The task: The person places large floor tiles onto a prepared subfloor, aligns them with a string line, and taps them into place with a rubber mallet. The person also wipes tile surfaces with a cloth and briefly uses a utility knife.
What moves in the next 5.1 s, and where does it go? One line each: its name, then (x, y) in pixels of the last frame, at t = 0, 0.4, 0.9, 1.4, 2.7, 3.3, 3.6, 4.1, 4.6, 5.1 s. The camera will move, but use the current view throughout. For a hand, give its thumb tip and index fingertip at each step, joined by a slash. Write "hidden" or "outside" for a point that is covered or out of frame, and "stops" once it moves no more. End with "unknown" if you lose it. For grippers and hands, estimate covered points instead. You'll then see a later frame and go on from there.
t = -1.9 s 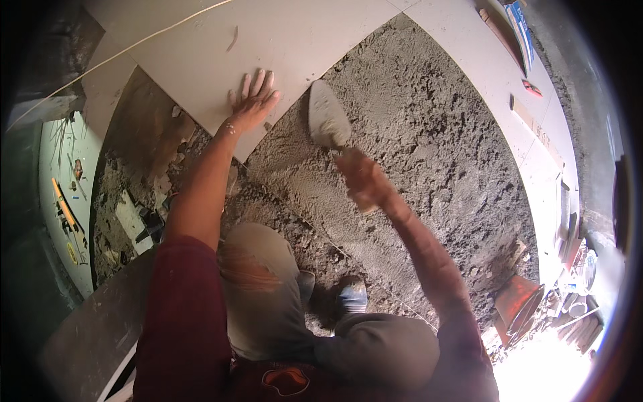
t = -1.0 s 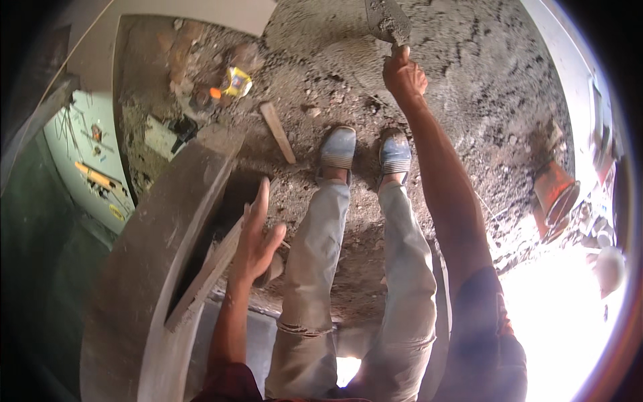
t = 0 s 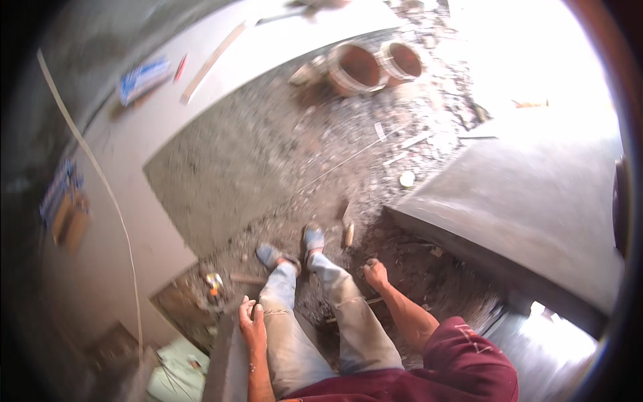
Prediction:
large beige floor tile: hidden hidden (300, 370) (300, 370) (304, 372) (303, 367) (306, 361) (307, 358) (307, 370) (303, 379)
left hand: (256, 305)/(252, 300) (286, 273)/(283, 245) (435, 270)/(442, 253) (403, 358)/(406, 350) outside/(332, 399) (337, 400)/(337, 398) outside/(347, 401) outside outside outside
right hand: (366, 267)/(369, 262) (397, 316)/(401, 308) (291, 362)/(280, 353) (235, 351)/(231, 338) (249, 364)/(247, 355) (257, 364)/(254, 354) (279, 351)/(270, 354) (289, 317)/(275, 321) (286, 304)/(276, 310) (290, 287)/(278, 291)

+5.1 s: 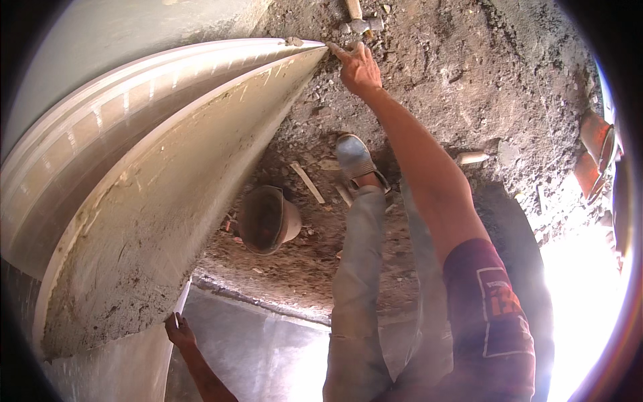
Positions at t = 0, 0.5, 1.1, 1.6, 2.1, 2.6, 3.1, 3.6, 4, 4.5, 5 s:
large beige floor tile: (166, 201) (208, 174) (248, 156) (281, 204) (295, 185) (325, 213) (391, 275) (546, 222) hidden hidden hidden
left hand: (168, 319)/(165, 313) (173, 309)/(171, 306) (182, 307)/(186, 302) (209, 315)/(212, 312) (218, 273)/(219, 281) (232, 287)/(238, 290) (256, 320)/(255, 323) (320, 305)/(318, 312) unknown
right hand: (349, 63)/(328, 44) (590, 153)/(566, 122) (444, 74)/(435, 70) (319, 116)/(333, 121) (303, 115)/(317, 121) (351, 142)/(368, 137) (540, 269)/(526, 266) unknown

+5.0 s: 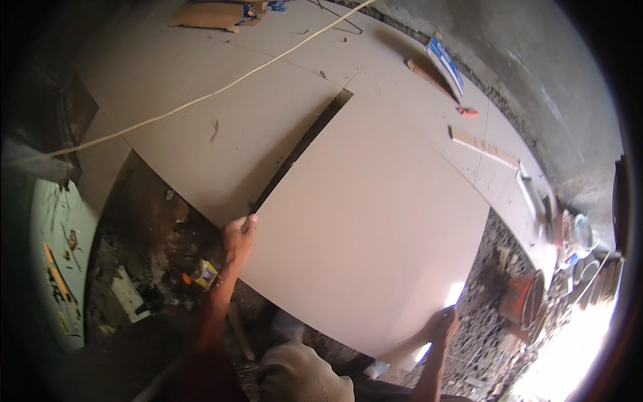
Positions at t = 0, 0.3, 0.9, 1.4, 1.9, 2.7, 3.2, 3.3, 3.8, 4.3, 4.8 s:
large beige floor tile: (364, 223) (371, 211) (367, 207) (371, 208) (377, 194) (380, 193) (376, 194) (373, 201) (371, 202) (359, 200) (370, 210)
left hand: (254, 217)/(249, 230) (258, 205)/(254, 219) (258, 195)/(256, 208) (262, 191)/(257, 202) (266, 195)/(262, 196) (273, 204)/(264, 197) (271, 208)/(261, 195) (278, 204)/(266, 190) (349, 149)/(337, 119) (349, 152)/(338, 121) (344, 145)/(333, 117)
right hand: (456, 306)/(442, 315) (454, 293)/(444, 301) (454, 283)/(443, 290) (452, 276)/(446, 282) (451, 271)/(451, 278) (449, 269)/(448, 278) (448, 273)/(449, 280) (447, 271)/(444, 276) (447, 76)/(474, 69) (389, 78)/(408, 63) (383, 160)/(387, 146)

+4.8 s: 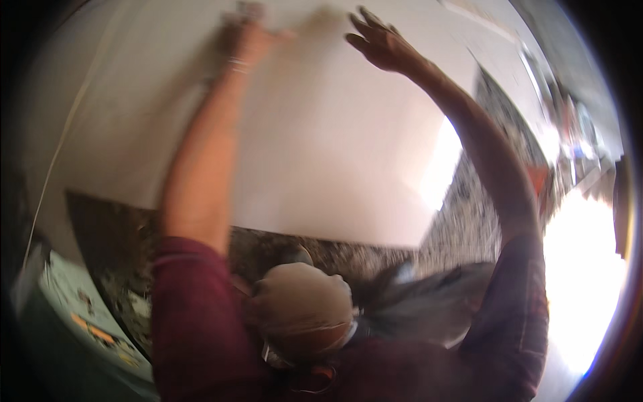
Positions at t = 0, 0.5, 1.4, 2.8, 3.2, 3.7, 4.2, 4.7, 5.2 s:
rubber mallet: hidden hidden hidden (343, 365) (343, 365) (343, 365) (365, 352) (393, 334) (452, 62)
left hand: (287, 33)/(259, 6) (237, 77)/(220, 45) (279, 309)/(270, 309) (466, 127)/(471, 100) (491, 67)/(484, 27) (522, 87)/(514, 50) outside (314, 21)/outside (300, 43)/(275, 4)
right hand: (350, 42)/(351, 21) (440, 280)/(438, 279) (431, 220)/(430, 216) (332, 389)/(336, 391) outside (333, 351)/(331, 349) (331, 346)/(330, 349) (368, 316)/(371, 315) (449, 111)/(452, 92)

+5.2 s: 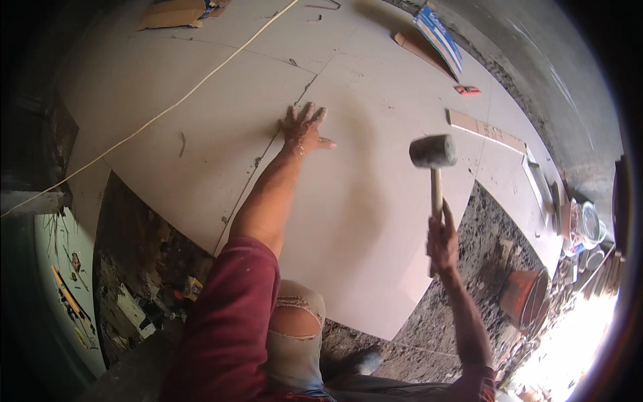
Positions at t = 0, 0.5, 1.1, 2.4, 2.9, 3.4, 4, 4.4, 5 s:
rubber mallet: (436, 181) (387, 139) (387, 117) (373, 97) (460, 162) (470, 190) (499, 174) (391, 123) (367, 80)
right hand: (432, 222)/(441, 206) (382, 184)/(396, 162) (387, 163)/(401, 144) (377, 151)/(391, 129) (413, 204)/(443, 179) (429, 213)/(449, 196) (466, 228)/(486, 204) (384, 169)/(404, 147) (375, 142)/(390, 124)

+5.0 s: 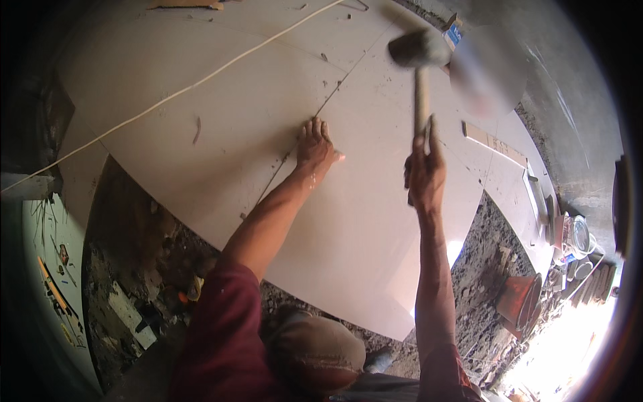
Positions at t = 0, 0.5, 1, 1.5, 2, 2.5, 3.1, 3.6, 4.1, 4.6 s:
rubber mallet: (421, 88) (424, 71) (405, 85) (514, 116) (432, 136) (517, 138) (446, 120) (503, 173) (413, 184) (355, 207)
left hand: (340, 156)/(323, 122) (338, 161)/(319, 127) (335, 164)/(315, 132) (268, 179)/(294, 149) (263, 196)/(292, 158) (262, 198)/(293, 164) unknown
right hand: (413, 148)/(425, 131) (410, 129)/(420, 113) (389, 139)/(404, 118) (476, 170)/(491, 140) (398, 213)/(420, 189) (444, 217)/(479, 188) (400, 181)/(430, 162) (429, 239)/(465, 207) (377, 248)/(403, 224) (361, 254)/(374, 229)

